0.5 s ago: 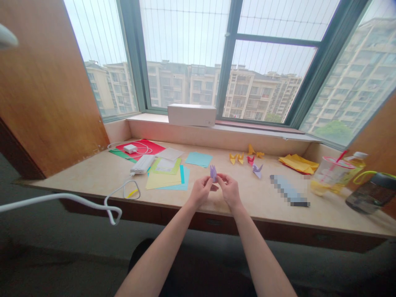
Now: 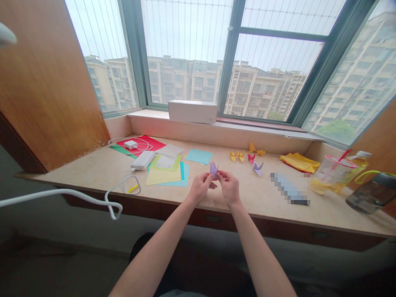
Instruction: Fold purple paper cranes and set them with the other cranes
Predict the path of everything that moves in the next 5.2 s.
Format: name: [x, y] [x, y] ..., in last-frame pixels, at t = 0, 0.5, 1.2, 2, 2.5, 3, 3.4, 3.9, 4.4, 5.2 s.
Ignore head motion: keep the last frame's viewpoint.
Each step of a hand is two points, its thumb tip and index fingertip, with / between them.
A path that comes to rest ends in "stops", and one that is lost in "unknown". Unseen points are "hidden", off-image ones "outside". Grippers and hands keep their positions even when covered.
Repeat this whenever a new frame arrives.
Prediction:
purple paper crane: [214, 172] [215, 170] [212, 169] [212, 171] [212, 174] [215, 174] [214, 167] [218, 152] [218, 159] [218, 158]
left hand: [215, 175]/[217, 176] [217, 176]/[215, 176] [214, 175]/[212, 177] [211, 173]/[209, 169] [213, 174]/[212, 177] [215, 176]/[214, 173] [214, 170]/[211, 166] [218, 154]/[216, 152] [218, 159]/[216, 162] [217, 158]/[216, 157]
right hand: [217, 174]/[216, 172] [215, 176]/[214, 172] [214, 176]/[213, 172] [215, 177]/[213, 172] [214, 177]/[213, 178] [217, 174]/[216, 176] [216, 173]/[217, 167] [219, 156]/[220, 155] [221, 161]/[221, 162] [220, 161]/[223, 157]

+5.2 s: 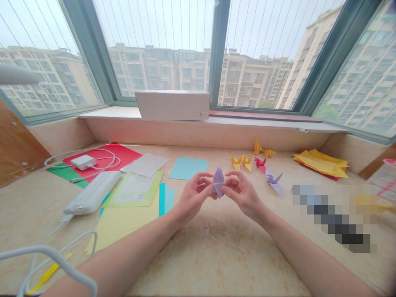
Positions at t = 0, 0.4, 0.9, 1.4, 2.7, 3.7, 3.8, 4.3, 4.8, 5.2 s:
purple paper crane: [218, 182] [219, 184] [219, 187] [217, 184] [215, 187] [212, 178] stops
left hand: [217, 186]/[214, 179] [214, 184]/[216, 177] [216, 185]/[216, 186] [216, 186]/[212, 182] [215, 184]/[216, 183] [213, 183]/[213, 179] stops
right hand: [223, 188]/[226, 178] [223, 187]/[223, 180] [223, 187]/[222, 189] [221, 187]/[224, 188] [220, 193]/[216, 191] [215, 190]/[215, 195] [214, 190]/[214, 197] [215, 190]/[215, 195] [215, 192]/[212, 200] [216, 189]/[213, 202]

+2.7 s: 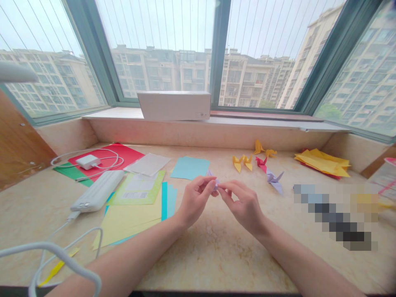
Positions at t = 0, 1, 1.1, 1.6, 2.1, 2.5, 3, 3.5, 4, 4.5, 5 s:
purple paper crane: [216, 185] [213, 177] stops
right hand: [221, 191]/[217, 189] [216, 188]/[216, 194] [215, 188]/[215, 195] [216, 188]/[216, 193] [216, 190]/[213, 198] [217, 187]/[214, 200] [217, 188]/[215, 199] [220, 184]/[214, 197] [216, 187]/[215, 193] [219, 187]/[217, 195] [218, 186]/[218, 197]

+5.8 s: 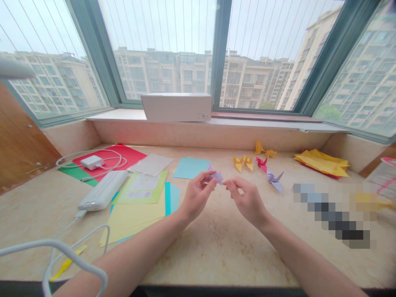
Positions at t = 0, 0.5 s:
purple paper crane: [217, 176] [223, 188]
left hand: [217, 180]/[217, 173] [224, 183]/[226, 187]

